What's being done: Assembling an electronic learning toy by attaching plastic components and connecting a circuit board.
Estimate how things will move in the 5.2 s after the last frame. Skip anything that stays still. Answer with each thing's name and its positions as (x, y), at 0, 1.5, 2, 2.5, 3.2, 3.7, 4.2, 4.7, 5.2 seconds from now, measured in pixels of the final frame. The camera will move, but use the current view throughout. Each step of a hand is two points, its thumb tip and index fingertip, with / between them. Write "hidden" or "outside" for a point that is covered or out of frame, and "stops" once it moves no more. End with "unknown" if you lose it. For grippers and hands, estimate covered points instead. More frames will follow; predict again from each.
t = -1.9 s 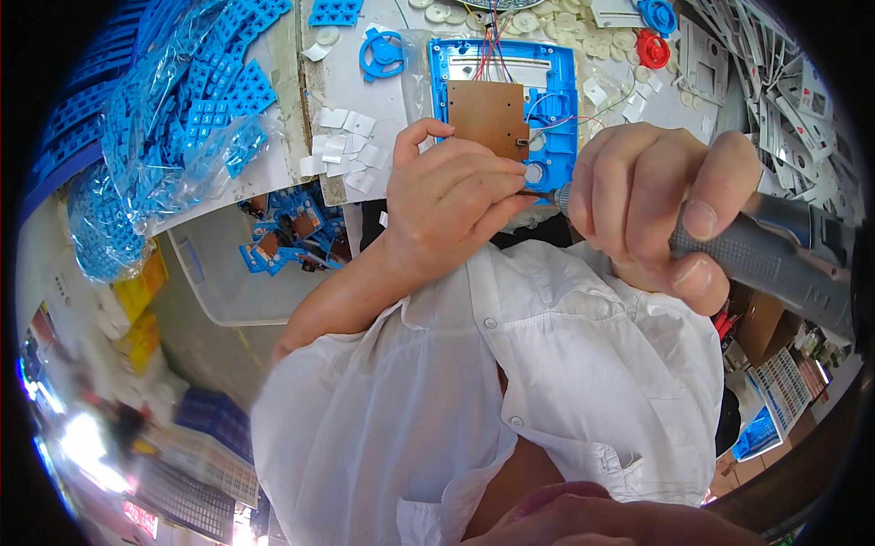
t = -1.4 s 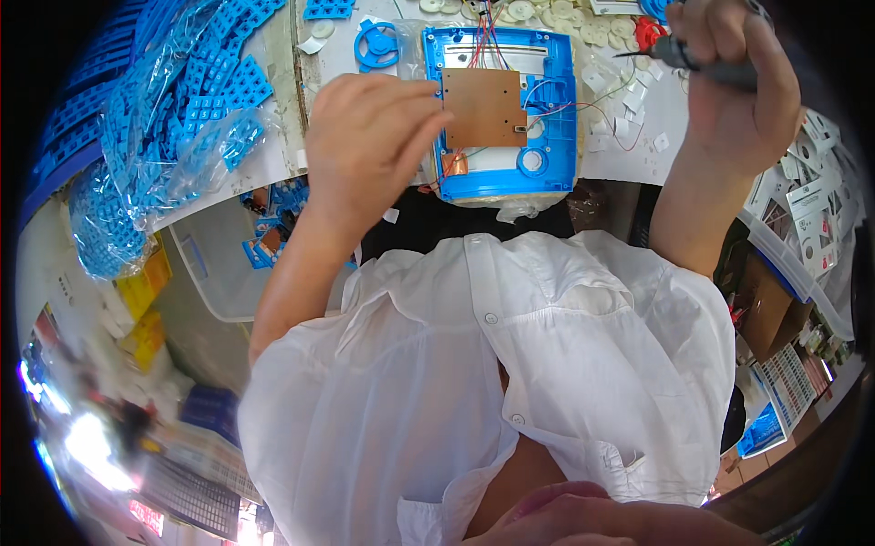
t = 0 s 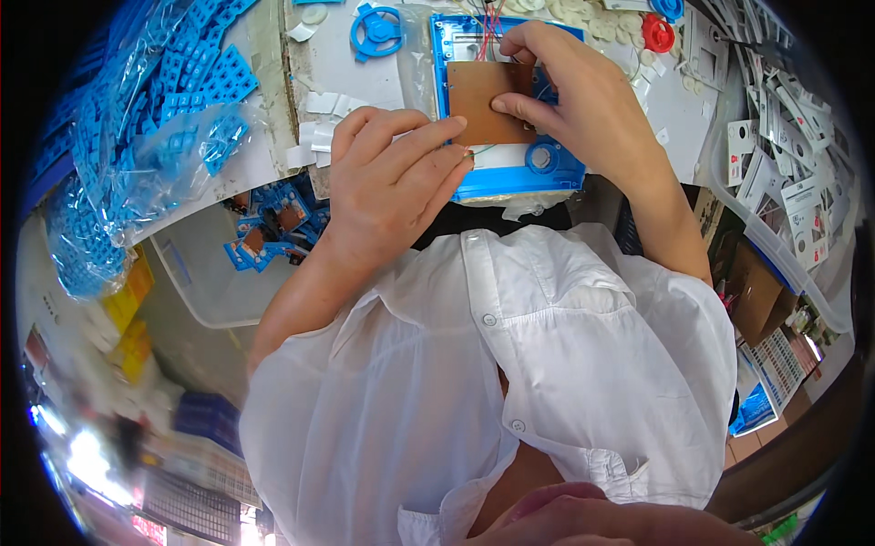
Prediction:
grey electric screwdriver: hidden hidden hidden hidden (714, 201) (679, 211) (764, 212) (795, 237) (745, 148)
left hand: (455, 163)/(453, 151) (449, 162)/(448, 159) (456, 155)/(454, 147) (461, 126)/(470, 113) (465, 110)/(484, 94) (463, 111)/(492, 91) (485, 123)/(500, 105) (523, 128)/(530, 113) outside
right hand: (501, 96)/(505, 45) (643, 66)/(703, 38) unknown

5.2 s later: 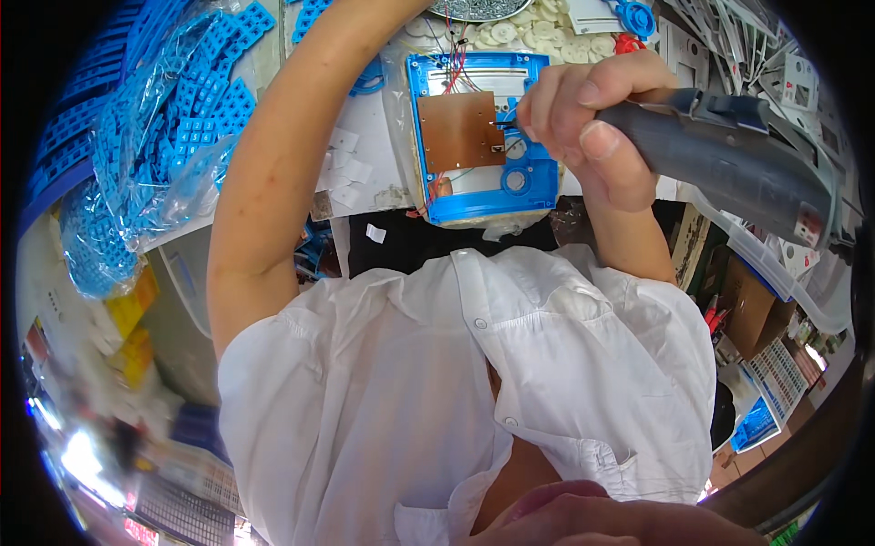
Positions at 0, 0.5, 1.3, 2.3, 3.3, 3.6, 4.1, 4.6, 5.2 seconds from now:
grey electric screwdriver: (684, 150) (649, 141) (668, 145) (634, 46) hidden hidden hidden hidden hidden
left hand: outside outside (461, 140)/(449, 121) (433, 208)/(412, 176) (492, 206)/(490, 191) (483, 221)/(498, 206) (480, 217)/(490, 211) (480, 220)/(498, 210) (470, 219)/(508, 206)
right hand: (598, 145)/(590, 90) (525, 121)/(553, 106) (571, 166)/(547, 89) (499, 77)/(509, 28) (539, 185)/(544, 173) (546, 208)/(550, 197) (547, 210)/(552, 200) (540, 209)/(546, 200) (543, 206)/(535, 177)

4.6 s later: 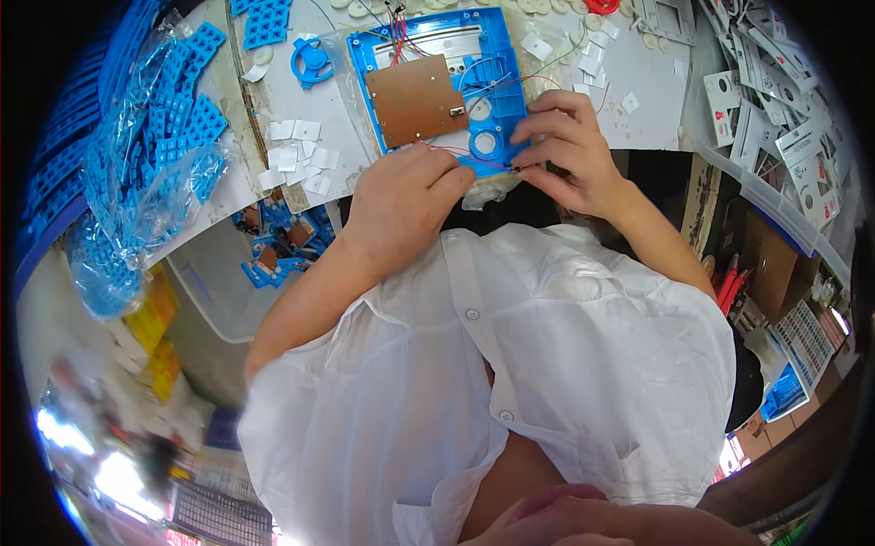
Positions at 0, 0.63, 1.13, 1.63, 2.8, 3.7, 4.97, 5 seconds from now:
left hand: (457, 189)/(473, 176) (448, 190)/(484, 170) (461, 151)/(462, 141) (478, 183)/(492, 165) (474, 195)/(514, 168) (418, 174)/(403, 167) (428, 187)/(416, 168) (427, 186)/(416, 168)
right hand: (523, 171)/(525, 159) (526, 167)/(509, 136) (522, 163)/(519, 141) (532, 177)/(532, 169) (529, 158)/(551, 145) (455, 160)/(442, 149) (447, 163)/(435, 153) (446, 163)/(436, 152)

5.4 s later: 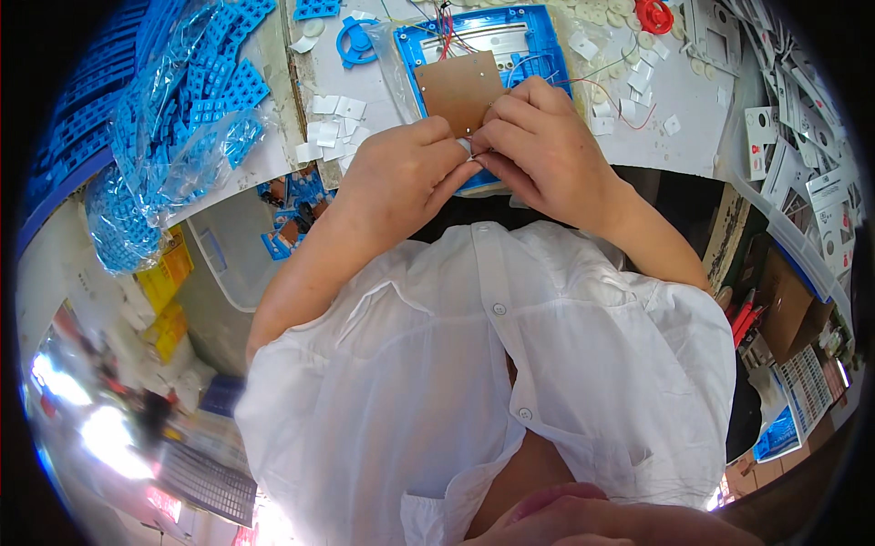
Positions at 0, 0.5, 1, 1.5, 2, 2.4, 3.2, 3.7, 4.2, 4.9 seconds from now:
small copper-coloured wired circuit board: (470, 153) (473, 159) (473, 160) (477, 158) (479, 157) (478, 157) (481, 164) (480, 162) (478, 163) (483, 169)
left hand: (468, 169)/(459, 161) (451, 174)/(449, 163) (452, 163)/(454, 161) (458, 155)/(460, 156) (459, 155)/(459, 160) (463, 156)/(459, 158) (469, 179)/(462, 174) (472, 182)/(459, 181) (475, 178)/(461, 174) (468, 175)/(473, 179)
right hand: (485, 157)/(488, 149) (495, 155)/(496, 145) (500, 155)/(496, 145) (502, 155)/(499, 147) (502, 156)/(498, 145) (501, 156)/(497, 146) (504, 154)/(498, 145) (504, 158)/(502, 149) (499, 161)/(501, 151) (493, 163)/(505, 156)

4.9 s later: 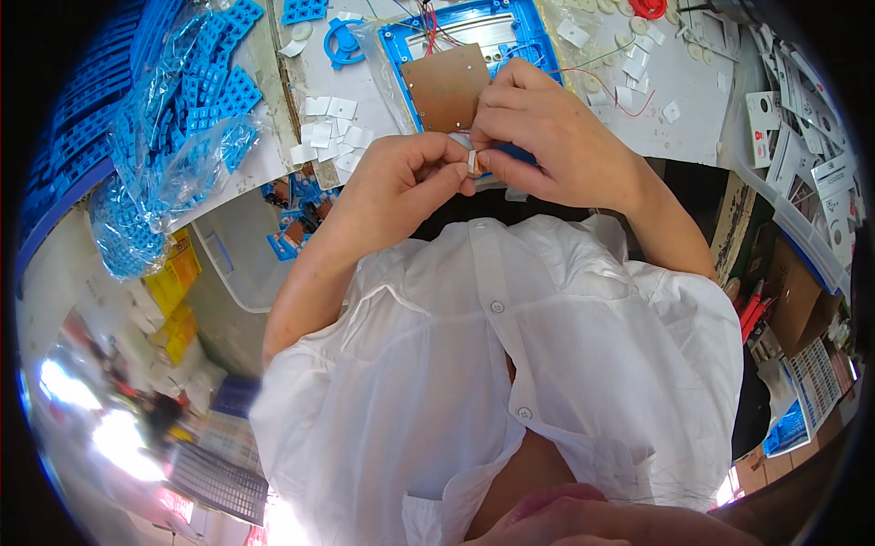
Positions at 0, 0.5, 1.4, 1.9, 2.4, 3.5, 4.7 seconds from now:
small copper-coloured wired circuit board: (476, 164) (499, 157) (472, 153) (480, 146) (488, 139) (486, 160) (468, 146)
left hand: (462, 170)/(467, 174) (485, 166)/(484, 164) (479, 165)/(468, 149) (468, 168)/(466, 150) (465, 153)/(456, 153) (467, 157)/(458, 167) (456, 147)/(453, 153)
right hand: (485, 157)/(497, 149) (514, 164)/(517, 156) (520, 149)/(520, 137) (482, 149)/(488, 152) (501, 140)/(504, 148) (495, 144)/(501, 164) (474, 144)/(482, 162)

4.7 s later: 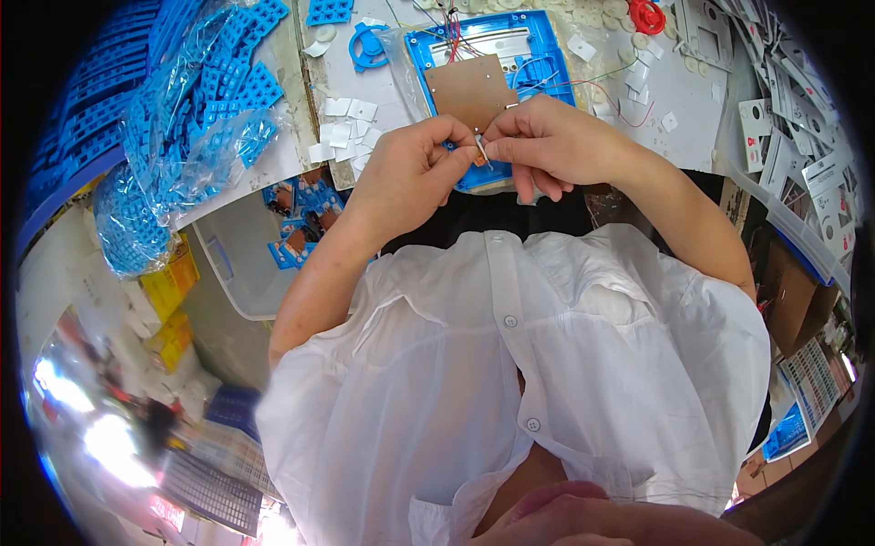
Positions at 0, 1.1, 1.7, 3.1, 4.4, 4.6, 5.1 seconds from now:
left hand: (471, 152)/(467, 158) (467, 155)/(462, 152) (466, 158)/(459, 160) (447, 179)/(460, 153) (440, 205)/(457, 161) (460, 206)/(464, 148) (447, 202)/(461, 157)
right hand: (488, 149)/(495, 168) (481, 158)/(493, 152) (483, 163)/(493, 150) (478, 153)/(492, 151) (526, 181)/(494, 139) (527, 199)/(487, 143) (532, 187)/(493, 138)

